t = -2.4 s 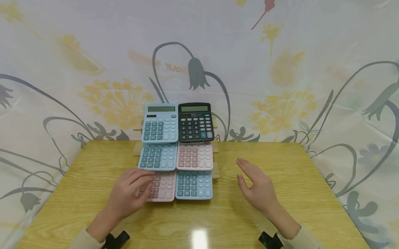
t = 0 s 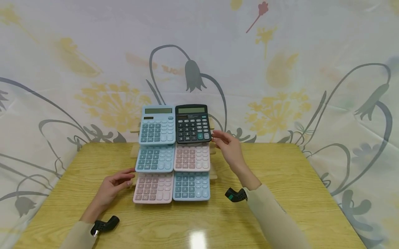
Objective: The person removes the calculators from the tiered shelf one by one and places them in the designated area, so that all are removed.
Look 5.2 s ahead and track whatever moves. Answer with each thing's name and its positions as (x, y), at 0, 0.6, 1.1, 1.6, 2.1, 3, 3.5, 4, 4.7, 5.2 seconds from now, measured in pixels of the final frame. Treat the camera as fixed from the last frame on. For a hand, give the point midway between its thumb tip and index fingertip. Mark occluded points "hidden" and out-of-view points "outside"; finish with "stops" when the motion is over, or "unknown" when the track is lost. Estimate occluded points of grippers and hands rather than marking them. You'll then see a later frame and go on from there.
black calculator: (193, 124) (193, 124) (193, 124) (193, 125) (195, 125) (204, 127) (212, 128) (224, 129) (236, 133) (237, 142)
right hand: (215, 135) (213, 132) (211, 131) (212, 131) (213, 132) (221, 134) (230, 136) (242, 138) (253, 142) (254, 150)

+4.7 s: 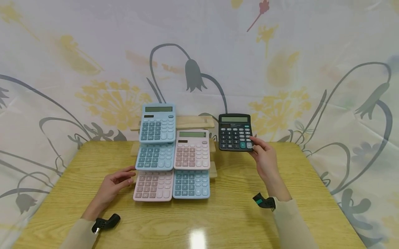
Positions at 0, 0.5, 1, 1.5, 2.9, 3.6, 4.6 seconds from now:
black calculator: (236, 132) (237, 141) (237, 146) (233, 151) (229, 151) stops
right hand: (253, 141) (254, 148) (253, 153) (249, 156) (245, 158) (244, 159) (243, 147)

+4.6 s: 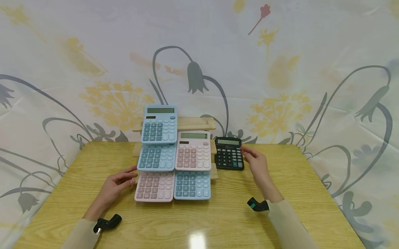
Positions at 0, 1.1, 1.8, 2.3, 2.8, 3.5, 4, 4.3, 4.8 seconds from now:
right hand: (244, 148) (216, 139) (198, 139) (187, 138) (179, 135) stops

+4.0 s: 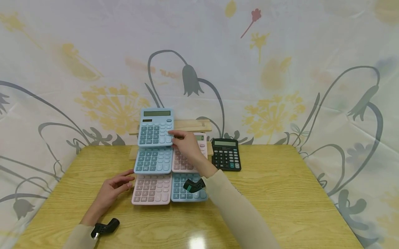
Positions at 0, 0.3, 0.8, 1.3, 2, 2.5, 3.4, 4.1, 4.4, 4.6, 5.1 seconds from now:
light blue calculator: (156, 127) (156, 127) (157, 128) (158, 129) (161, 130) (165, 130) (175, 128) (188, 127) (197, 127) (205, 127) (225, 127)
right hand: (172, 135) (172, 135) (174, 136) (175, 136) (178, 137) (182, 138) (192, 136) (205, 135) (213, 136) (222, 136) (241, 136)

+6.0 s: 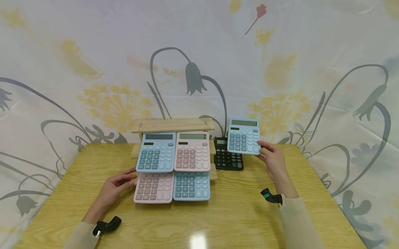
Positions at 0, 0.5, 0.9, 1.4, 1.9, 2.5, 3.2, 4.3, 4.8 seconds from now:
light blue calculator: (244, 136) (248, 142) (252, 146) (254, 150) (256, 152) stops
right hand: (259, 145) (264, 151) (267, 153) (270, 156) (271, 159) (273, 160) stops

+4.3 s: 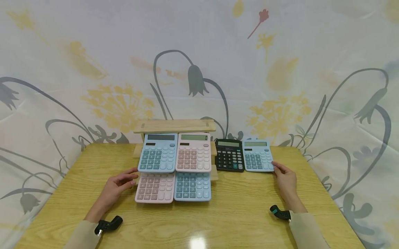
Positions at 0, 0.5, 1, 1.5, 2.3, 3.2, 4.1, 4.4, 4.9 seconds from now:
right hand: (275, 163) (274, 164) (274, 164) (274, 163) (269, 161) (249, 164) (228, 165) (223, 165) (216, 163)

